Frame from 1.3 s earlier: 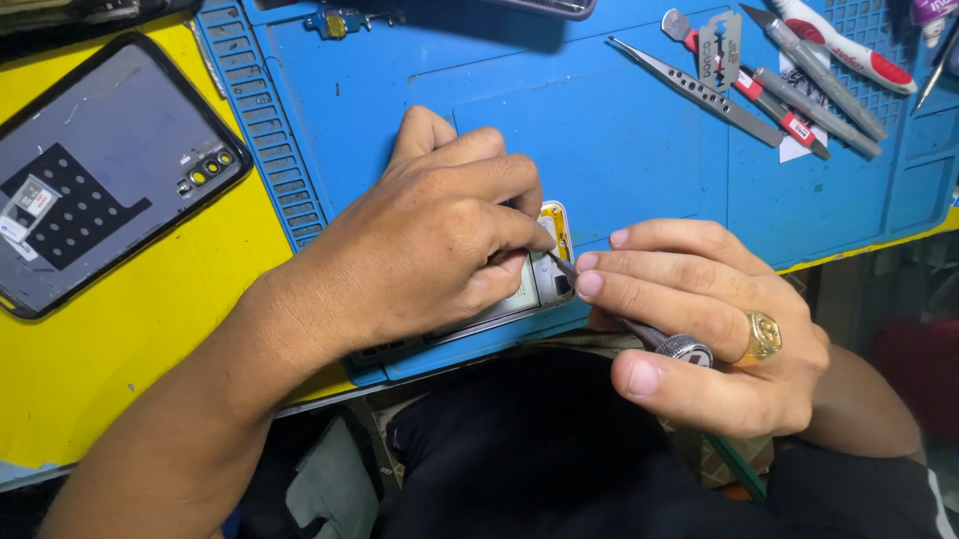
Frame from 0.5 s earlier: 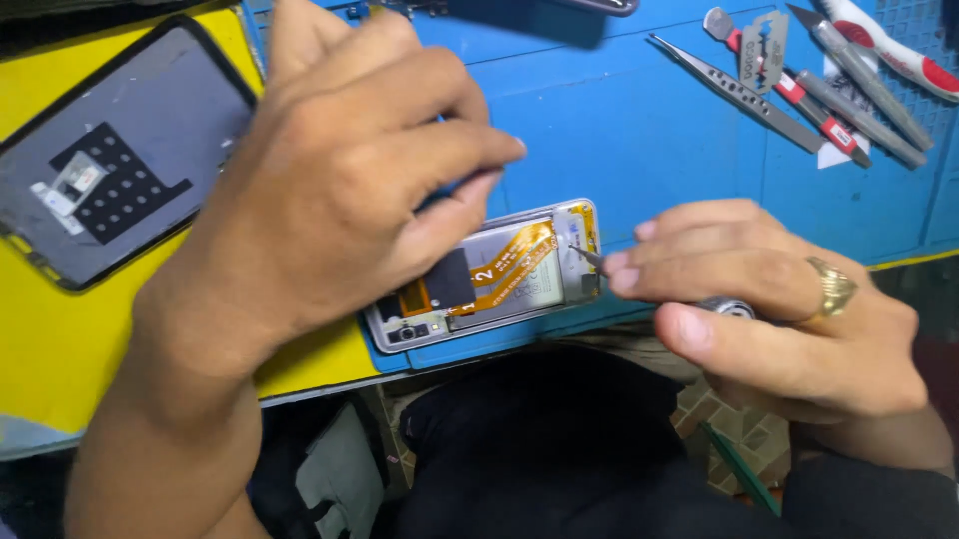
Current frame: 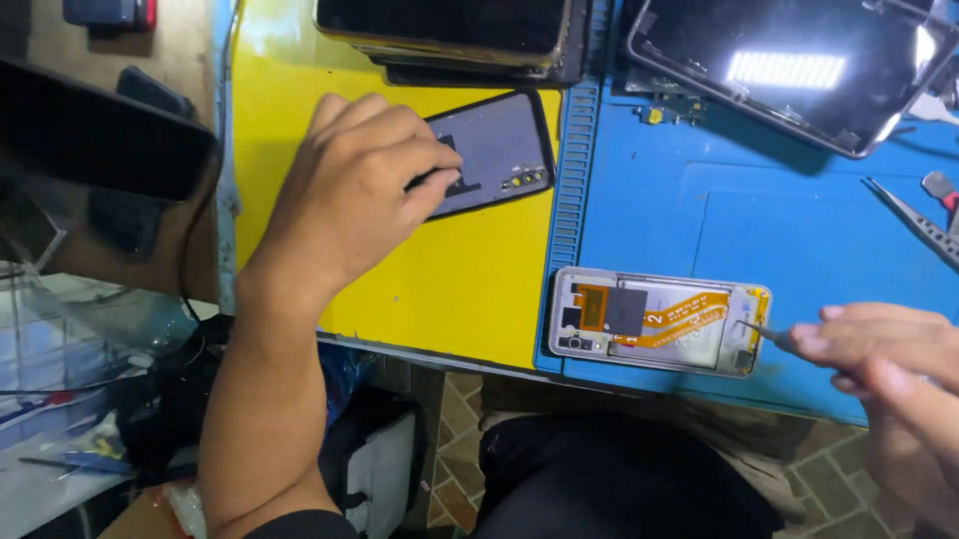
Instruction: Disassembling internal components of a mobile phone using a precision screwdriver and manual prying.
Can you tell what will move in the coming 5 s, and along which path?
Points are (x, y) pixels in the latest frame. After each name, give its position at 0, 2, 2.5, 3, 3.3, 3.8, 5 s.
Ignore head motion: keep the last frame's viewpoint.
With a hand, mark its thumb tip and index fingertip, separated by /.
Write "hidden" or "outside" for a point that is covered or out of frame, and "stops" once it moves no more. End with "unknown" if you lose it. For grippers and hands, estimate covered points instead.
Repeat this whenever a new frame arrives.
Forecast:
gray precision screwdriver: (809, 347) (844, 347) (856, 347) (887, 328) outside hidden outside
lavender phone back cover: (468, 154) (441, 205) (448, 202) (463, 194) (447, 197) (471, 218) (473, 181)
black phone case: (468, 156) (444, 208) (451, 205) (461, 197) (446, 197) (471, 218) (470, 183)
left hand: (455, 171)/(456, 158) (430, 244)/(426, 182) (432, 242)/(428, 185) (441, 214)/(422, 152) (429, 215)/(416, 179) (458, 221)/(435, 216) (520, 208)/(510, 185)
right hand: (862, 372)/(850, 344) (885, 357)/(899, 316) (890, 348)/(885, 332) (912, 334)/outside outside outside (584, 214)/(556, 194)

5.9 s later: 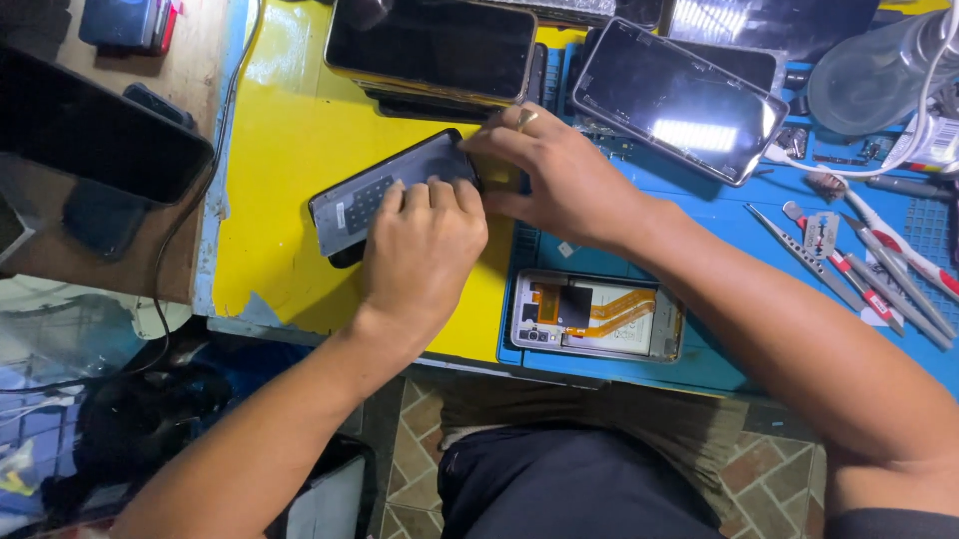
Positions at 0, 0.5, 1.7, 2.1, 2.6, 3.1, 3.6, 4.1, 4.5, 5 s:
lavender phone back cover: (393, 195) (402, 201) (614, 148) (631, 218) (650, 233) (606, 157) (604, 214) (625, 228) (599, 175) (599, 118)
black phone case: (402, 202) (416, 198) (495, 147) stops
left hand: (460, 213)/(458, 187) (454, 234)/(462, 220) (746, 192)/(729, 194) (740, 169)/(741, 171) (740, 170)/(742, 166) (713, 177)/(696, 143) (735, 173)/(696, 175) (734, 156)/(732, 180) (738, 153)/(703, 159) (709, 135)/(701, 166)
right hand: (479, 204)/(464, 146) (480, 246)/(440, 138) (778, 163)/(772, 140) (741, 167)/(752, 147) (753, 155)/(752, 165) (741, 179)/(737, 194) (708, 183)/(714, 191) (723, 175)/(729, 185) (724, 175)/(730, 183) (737, 166)/(722, 169)

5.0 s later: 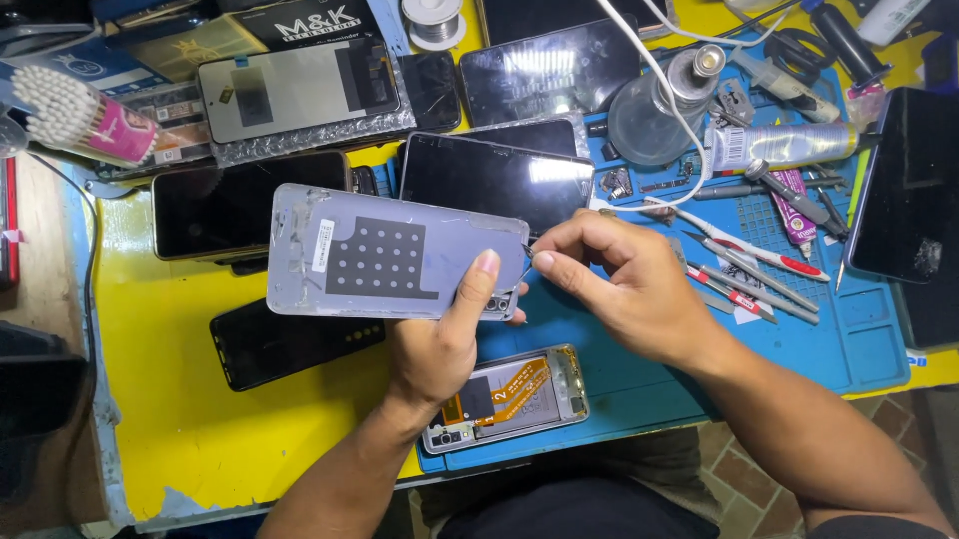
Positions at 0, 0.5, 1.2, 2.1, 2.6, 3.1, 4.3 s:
lavender phone back cover: (397, 259) (414, 250) (425, 247) (434, 260) (471, 196) (483, 191) (513, 196)
left hand: (493, 251)/(509, 267) (505, 264)/(479, 248) (515, 262)/(503, 273) (528, 302)/(526, 271) (517, 302)/(537, 309) (523, 296)/(525, 343) (531, 305)/(494, 350)
right hand: (540, 258)/(532, 261) (519, 328)/(514, 327) (518, 318)/(514, 316) (530, 314)/(532, 305) (541, 294)/(544, 293) (548, 275)/(551, 274) (536, 286)/(540, 279)

